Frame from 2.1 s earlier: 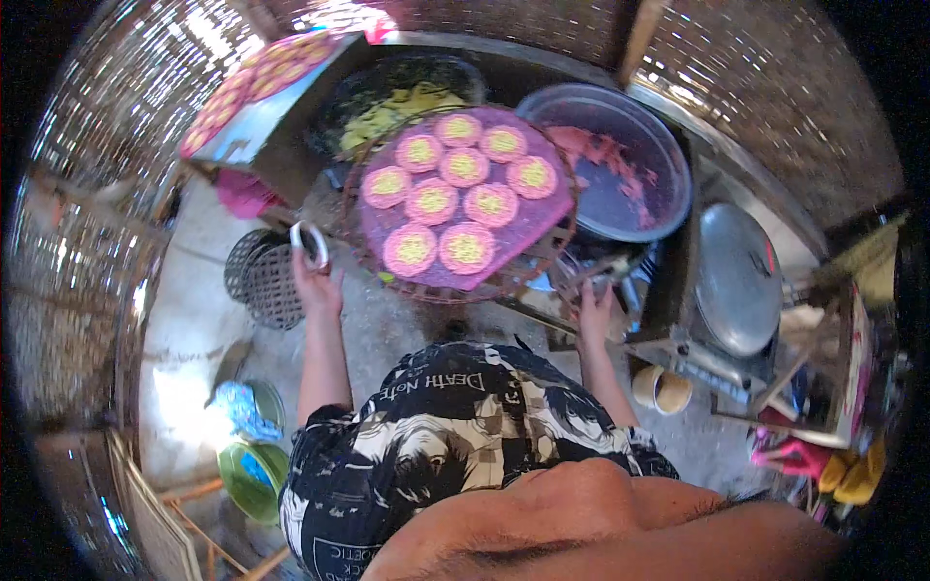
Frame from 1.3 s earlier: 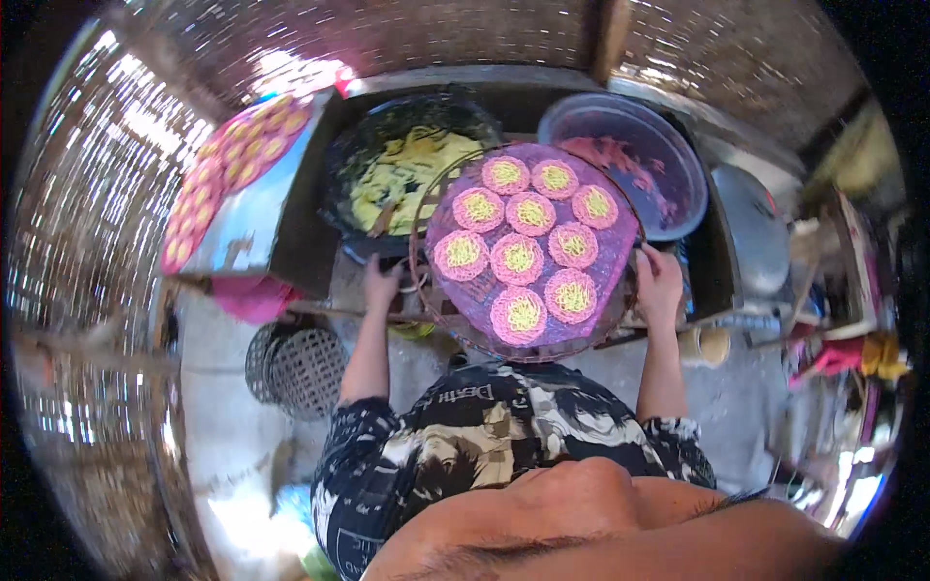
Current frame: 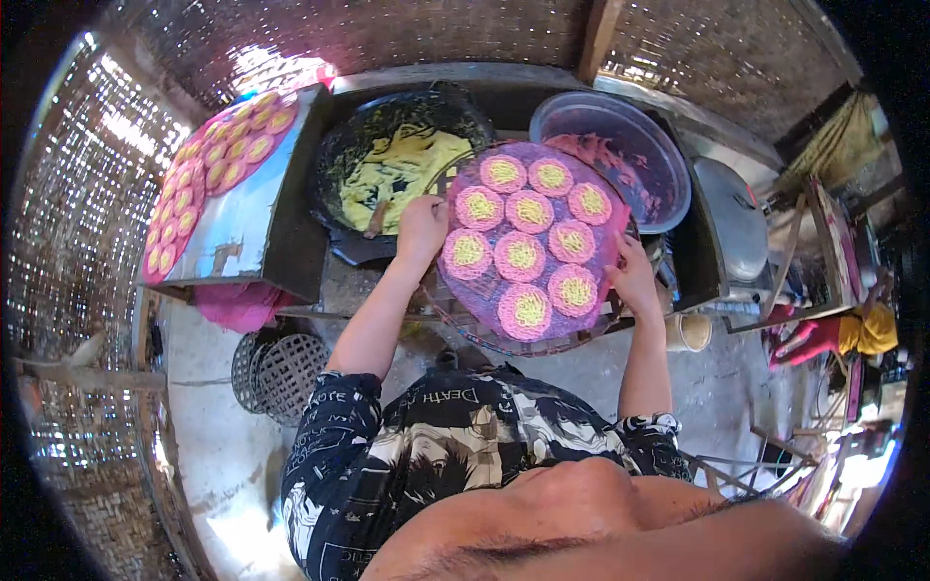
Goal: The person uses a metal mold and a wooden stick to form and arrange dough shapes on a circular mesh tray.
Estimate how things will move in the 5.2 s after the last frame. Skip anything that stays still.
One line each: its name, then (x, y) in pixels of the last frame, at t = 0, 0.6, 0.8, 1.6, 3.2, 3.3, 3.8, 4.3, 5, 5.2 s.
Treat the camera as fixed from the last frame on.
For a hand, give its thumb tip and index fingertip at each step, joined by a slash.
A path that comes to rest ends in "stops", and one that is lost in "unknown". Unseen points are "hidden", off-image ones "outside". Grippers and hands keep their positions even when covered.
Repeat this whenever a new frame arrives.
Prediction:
pink mesh sheet with ten dough rounds: (532, 244) (527, 238) (502, 226) (374, 208) stops
plain round pink mesh sheet: (237, 305) (237, 305) (237, 305) (237, 305) (318, 314) (323, 332) (538, 296) (614, 287) (630, 302) (622, 304)
left hand: (445, 203)/(438, 203) (440, 169)/(434, 166) (416, 159)/(411, 153) (254, 212)/(243, 210) (300, 374)/(308, 375) (306, 385)/(313, 382) (553, 307)/(554, 277) (500, 294)/(493, 284) (488, 318)/(494, 307) (487, 324)/(491, 315)
right hand: (611, 267)/(619, 233) (609, 250)/(612, 205) (603, 237)/(601, 186) (520, 172)/(520, 132) (558, 387)/(551, 360) (525, 410)/(515, 376) (609, 289)/(615, 262) (660, 304)/(670, 291) (683, 317)/(702, 309) (708, 346)/(722, 347)

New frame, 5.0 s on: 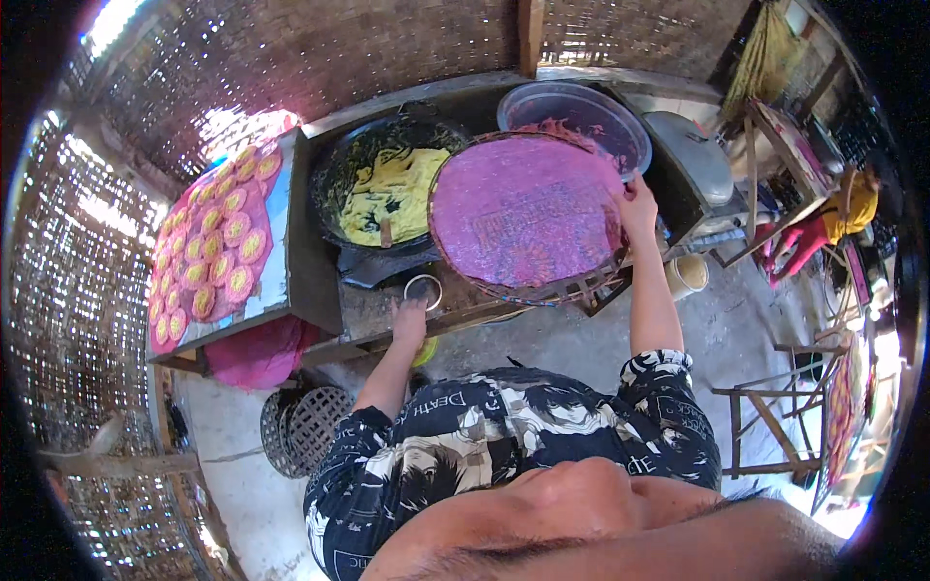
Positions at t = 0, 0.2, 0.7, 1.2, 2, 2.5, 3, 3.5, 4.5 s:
plain round pink mesh sheet: (526, 212) (506, 219) stops
white ring mold: (423, 292) (412, 296) (366, 272) (466, 255) (473, 269) stops
dark wooden press with metal barrel: hidden (639, 256) (639, 256) (620, 253) (405, 299) (436, 270) (412, 277) (433, 259) (467, 229)
wooden plunger with white piston: hidden (650, 258) (650, 258) (631, 245) (452, 286) (461, 249) (429, 257) (455, 245) (491, 212)
left hand: (420, 313)/(424, 300) (411, 317)/(413, 307) (358, 299)/(353, 288) (449, 284)/(466, 275) (428, 128)/(511, 128) (396, 148)/(445, 130) (374, 157)/(415, 151) (394, 144)/(431, 144) (475, 258)/(470, 245)
right hand: (614, 194)/(633, 174) (665, 206)/(686, 198) (629, 260)/(642, 246) (612, 283)/(627, 266) (607, 306)/(560, 334) (566, 235)/(556, 261) (539, 243)/(543, 277) (557, 238)/(572, 257) (563, 219)/(548, 243)

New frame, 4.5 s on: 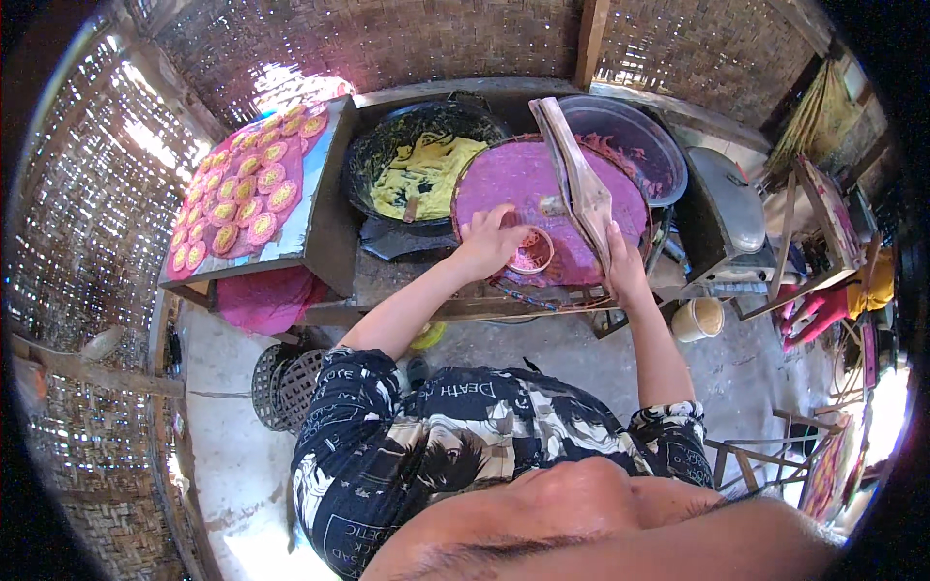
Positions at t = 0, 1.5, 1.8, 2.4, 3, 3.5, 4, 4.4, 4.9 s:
dark wooden press with metal barrel: (575, 203) (518, 200) (550, 201) (682, 208) (351, 271) (377, 458) (554, 499) (561, 470) (559, 483)
wooden plunger with white piston: (590, 196) (712, 319) (750, 303) (786, 229) (408, 188) (343, 333) (471, 386) (479, 354) (505, 382)
wooden stick coated in pink dough: hidden hidden hidden hidden (630, 141) (568, 183) (616, 143) (616, 156) (628, 154)
left hand: (523, 241)/(516, 230) (528, 215)/(532, 189) (554, 217)/(565, 180) (712, 215)/(715, 184) (358, 274)/(356, 214) (403, 481)/(370, 431) (593, 503)/(530, 491) (595, 471)/(527, 452) (596, 487)/(536, 467)
right hand: (613, 222)/(592, 242) (780, 300)/(810, 282) (815, 309)/(824, 306) (825, 244)/(822, 245) (638, 153)/(634, 147) (567, 188)/(573, 194) (617, 144)/(613, 141) (618, 158)/(616, 158) (629, 154)/(627, 155)

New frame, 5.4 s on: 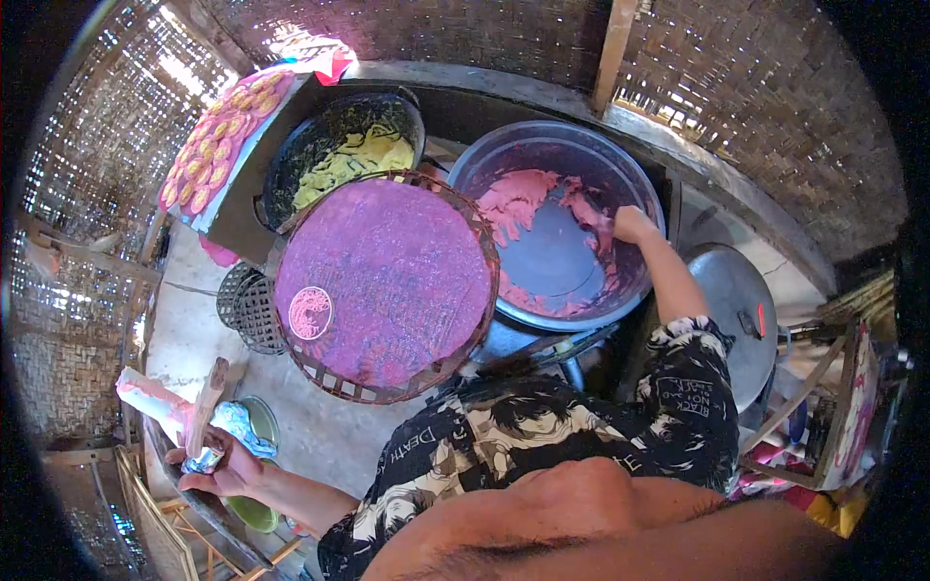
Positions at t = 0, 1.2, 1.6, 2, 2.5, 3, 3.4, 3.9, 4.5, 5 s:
dark wooden press with metal barrel: (189, 479) (187, 496) (234, 387) (304, 371) (268, 362) (302, 341) (265, 345) (268, 359) (279, 355) (236, 336)
wooden plunger with white piston: (199, 418) (240, 455) (280, 411) (312, 419) (304, 392) (329, 408) (323, 384) (303, 420) (322, 397) (297, 366)
wooden stick coated in pink dough: (610, 222) (612, 211) (500, 229) (344, 293) (285, 332) (321, 329) (292, 275) (311, 303) (297, 351) (297, 320)
lump of pink dough: (584, 209) (576, 193) (404, 193) (288, 354) (210, 395) (252, 369) (233, 356) (241, 372) (230, 393) (218, 342)
left hand: (185, 491)/(168, 459) (196, 495)/(179, 475) (242, 374)/(231, 354) (308, 367)/(292, 335) (273, 354)/(261, 330) (296, 342)/(282, 318) (273, 337)/(272, 317) (275, 364)/(257, 340) (280, 358)/(268, 337) (248, 341)/(230, 322)
right hand: (613, 223)/(622, 224) (617, 221)/(619, 226) (529, 247)/(509, 236) (356, 315)/(318, 291) (315, 339)/(278, 340) (311, 361)/(284, 360) (317, 286)/(298, 272) (311, 313)/(320, 287) (299, 353)/(272, 362) (323, 323)/(316, 307)

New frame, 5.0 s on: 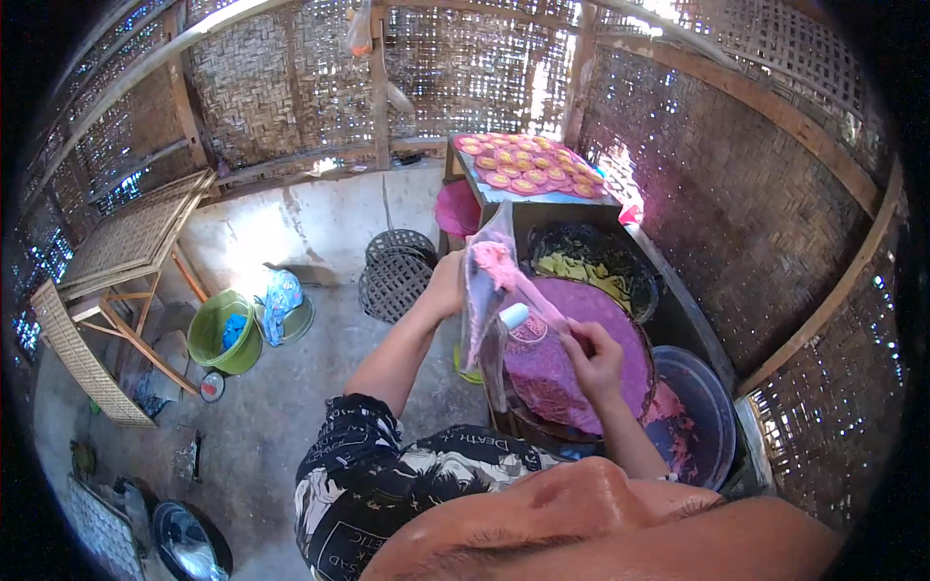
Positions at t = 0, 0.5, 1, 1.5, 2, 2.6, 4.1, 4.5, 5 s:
dark wooden press with metal barrel: (487, 272) (490, 265) (472, 272) (398, 290) (320, 306) (429, 346) (600, 299) (600, 323) (592, 317)
wooden plunger with white piston: (493, 331) (498, 339) (487, 343) (449, 354) (412, 351) (562, 317) (656, 299) (643, 315) (624, 310)
wooden stick coated in pink dough: (552, 315) (556, 323) (547, 328) (661, 329) hidden hidden hidden hidden hidden
lump of pink dough: (494, 261) (493, 256) (475, 266) (398, 284) (314, 299) (429, 346) hidden hidden hidden
left hand: (494, 284)/(492, 262) (489, 290)/(488, 277) (495, 297)/(499, 267) (442, 310)/(436, 285) (354, 317)/(355, 298) (454, 363)/(453, 320) (602, 239)/(639, 241) (605, 226)/(634, 240) (583, 228)/(605, 243)
right hand: (568, 334)/(572, 323) (559, 331)/(564, 318) (561, 340)/(563, 326) (669, 352)/(669, 342) (699, 375)/(709, 366) (597, 301)/(545, 286) (643, 359)/(620, 362) (667, 356)/(631, 384) (634, 348)/(626, 371)

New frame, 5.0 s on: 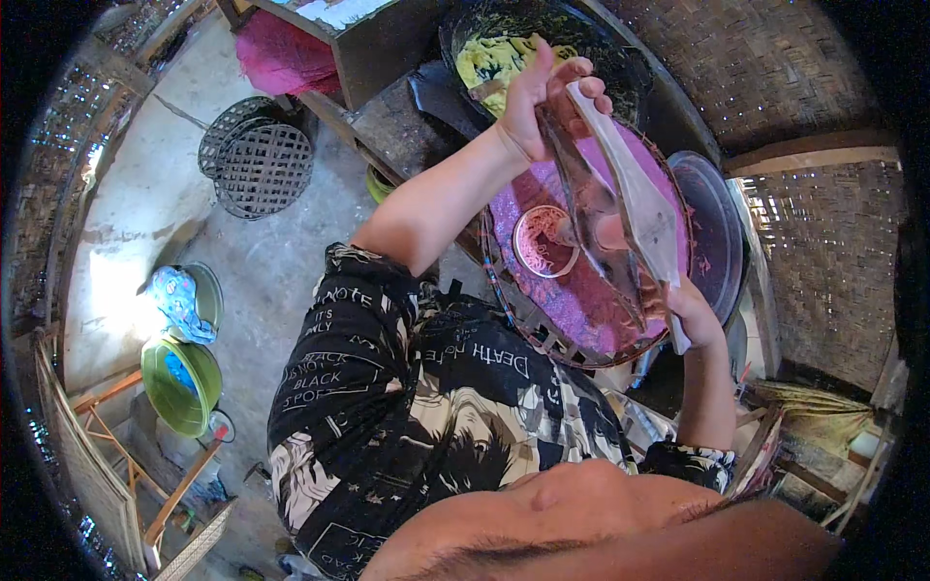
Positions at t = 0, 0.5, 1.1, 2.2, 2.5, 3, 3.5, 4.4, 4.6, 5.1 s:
white ring mold: (546, 241) (546, 241) (546, 241) (546, 241) (546, 241) (546, 241) (546, 241) (550, 262) stops
dark wooden press with metal barrel: (593, 229) (581, 264) (543, 216) (374, 220) (380, 219) (393, 224) (403, 218) (396, 227) stops
wooden plunger with white piston: (645, 218) (635, 253) (560, 179) (287, 222) (296, 218) (309, 223) (323, 211) (313, 224) stops
left hand: (524, 40)/(581, 70) (524, 51)/(573, 90) (553, 213)/(557, 183) (413, 181)/(448, 159) (415, 176)/(450, 155) (418, 176)/(458, 156) (432, 167)/(472, 150) (376, 182)/(434, 163) (364, 186)/(429, 168) (366, 192)/(426, 173)
right hand: (669, 294)/(636, 265) (651, 335)/(616, 309) (623, 360)/(638, 277) (581, 356)/(614, 292) (597, 327)/(613, 284) (613, 304)/(618, 294) (617, 324)/(609, 299) (615, 288)/(620, 285) (616, 291)/(621, 290) (625, 293)/(629, 291)

